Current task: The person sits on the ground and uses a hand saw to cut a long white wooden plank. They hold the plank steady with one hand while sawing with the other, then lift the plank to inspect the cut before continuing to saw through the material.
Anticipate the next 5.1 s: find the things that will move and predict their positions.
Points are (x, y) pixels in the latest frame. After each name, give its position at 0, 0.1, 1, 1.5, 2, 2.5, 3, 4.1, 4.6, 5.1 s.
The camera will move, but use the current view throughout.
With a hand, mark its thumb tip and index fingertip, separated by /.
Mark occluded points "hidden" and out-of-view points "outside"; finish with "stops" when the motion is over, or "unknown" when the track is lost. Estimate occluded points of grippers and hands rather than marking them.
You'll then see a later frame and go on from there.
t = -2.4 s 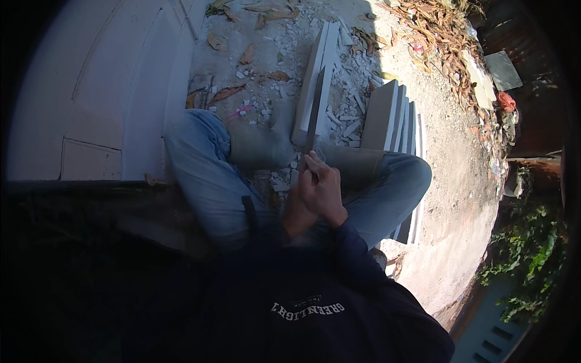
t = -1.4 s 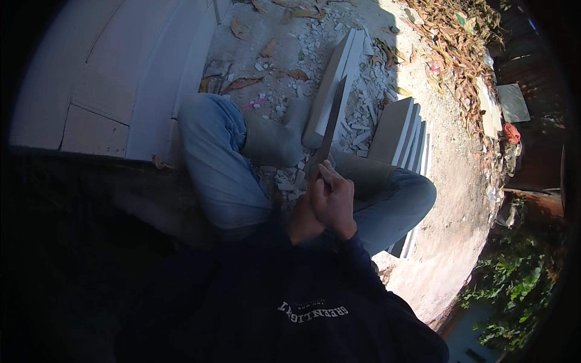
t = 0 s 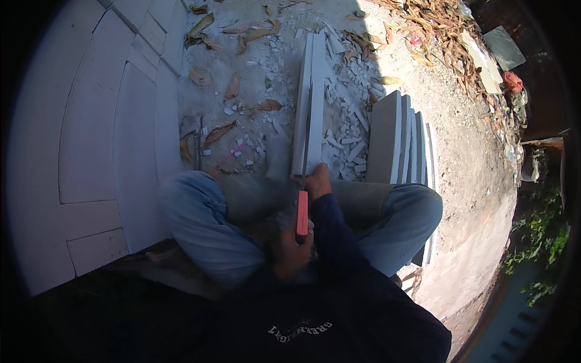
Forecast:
hand saw with red handle: (304, 163) (306, 161) (305, 108) (303, 101) (302, 121) (298, 112) (300, 122) (298, 125) (294, 152) (300, 130)
long white plank: (310, 104) (309, 103) (309, 87) stops
left hand: (312, 233)/(311, 228) (315, 228)/(315, 223) (315, 161)/(309, 144) (310, 154)/(305, 148) (317, 183)/(310, 175) (311, 165)/(305, 157) (307, 179)/(301, 167) (296, 170)/(289, 157) (298, 203)/(290, 189) (311, 184)/(300, 169)
right hand: (290, 172)/(306, 165) (289, 171)/(307, 166) (293, 150)/(312, 128) (293, 142)/(299, 124) (298, 165)/(302, 146) (291, 152)/(297, 132) (287, 161)/(294, 141) (275, 168)/(280, 162) (275, 201)/(282, 180) (288, 174)/(294, 152)

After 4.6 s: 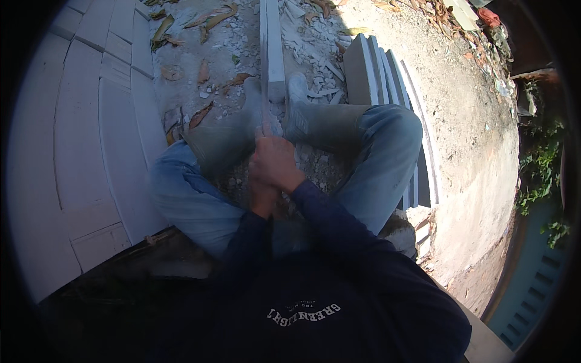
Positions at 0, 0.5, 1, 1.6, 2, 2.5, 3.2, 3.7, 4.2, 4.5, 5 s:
hand saw with red handle: (265, 109) (267, 88) (265, 85) (270, 135) (268, 135) (270, 121) (270, 124) (271, 128) (266, 107) (269, 131) (268, 116)
left hand: (281, 158)/(271, 146) (291, 138)/(278, 126) (286, 135)/(277, 128) (283, 170)/(274, 160) (282, 169)/(272, 159) (285, 162)/(277, 152) (286, 173)/(278, 166) (287, 173)/(278, 162) (285, 153)/(278, 144) (287, 162)/(274, 151) (283, 161)/(275, 150)
right hand: (257, 160)/(260, 138) (265, 132)/(266, 110) (262, 126)/(263, 103) (265, 181)/(268, 152) (262, 182)/(265, 154) (265, 171)/(267, 141) (267, 170)/(269, 143) (268, 184)/(270, 155) (262, 149)/(263, 122) (267, 185)/(269, 156) (263, 161)/(266, 132)

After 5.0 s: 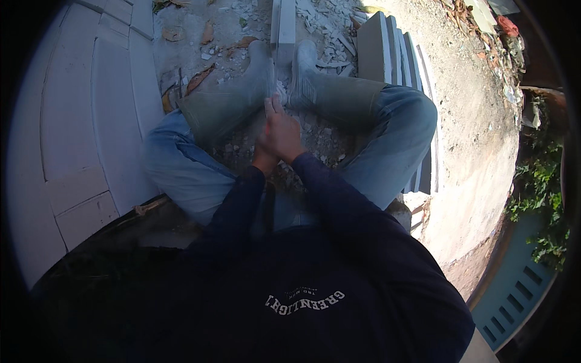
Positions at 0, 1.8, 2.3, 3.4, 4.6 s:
hand saw with red handle: (274, 82) (245, 19) (227, 17) (294, 21) (296, 20)
long white plank: (283, 23) (283, 23) outside (285, 37) (285, 37)
left hand: (286, 130)/(278, 118) (259, 84)/(257, 82) (247, 83)/(245, 77) (319, 71)/(312, 64) (322, 71)/(305, 57)
right hand: (266, 129)/(270, 98) (284, 53)/(309, 48) (273, 60)/(295, 52) (283, 60)/(301, 37) (298, 53)/(297, 37)

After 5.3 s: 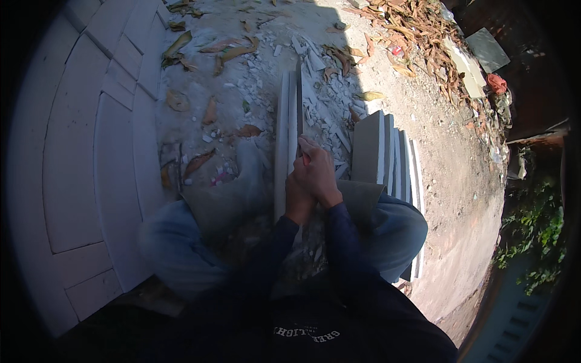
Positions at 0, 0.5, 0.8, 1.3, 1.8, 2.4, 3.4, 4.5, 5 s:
hand saw with red handle: (300, 123) (298, 131) (297, 78) (295, 77) (298, 81) (298, 80) (296, 108) (298, 128) (298, 171)
left hand: (322, 172)/(307, 158) (321, 184)/(311, 175) (318, 121)/(309, 119) (316, 122)/(309, 120) (319, 122)/(312, 120) (321, 124)/(316, 125) (315, 157)/(307, 151) (317, 182)/(309, 177) (319, 229)/(304, 212)
right hand: (301, 158)/(301, 141) (300, 171)/(301, 151) (300, 104)/(302, 107) (299, 103)/(301, 104) (301, 101)/(303, 99) (304, 101)/(305, 99) (297, 140)/(295, 133) (300, 165)/(297, 150) (300, 215)/(298, 197)

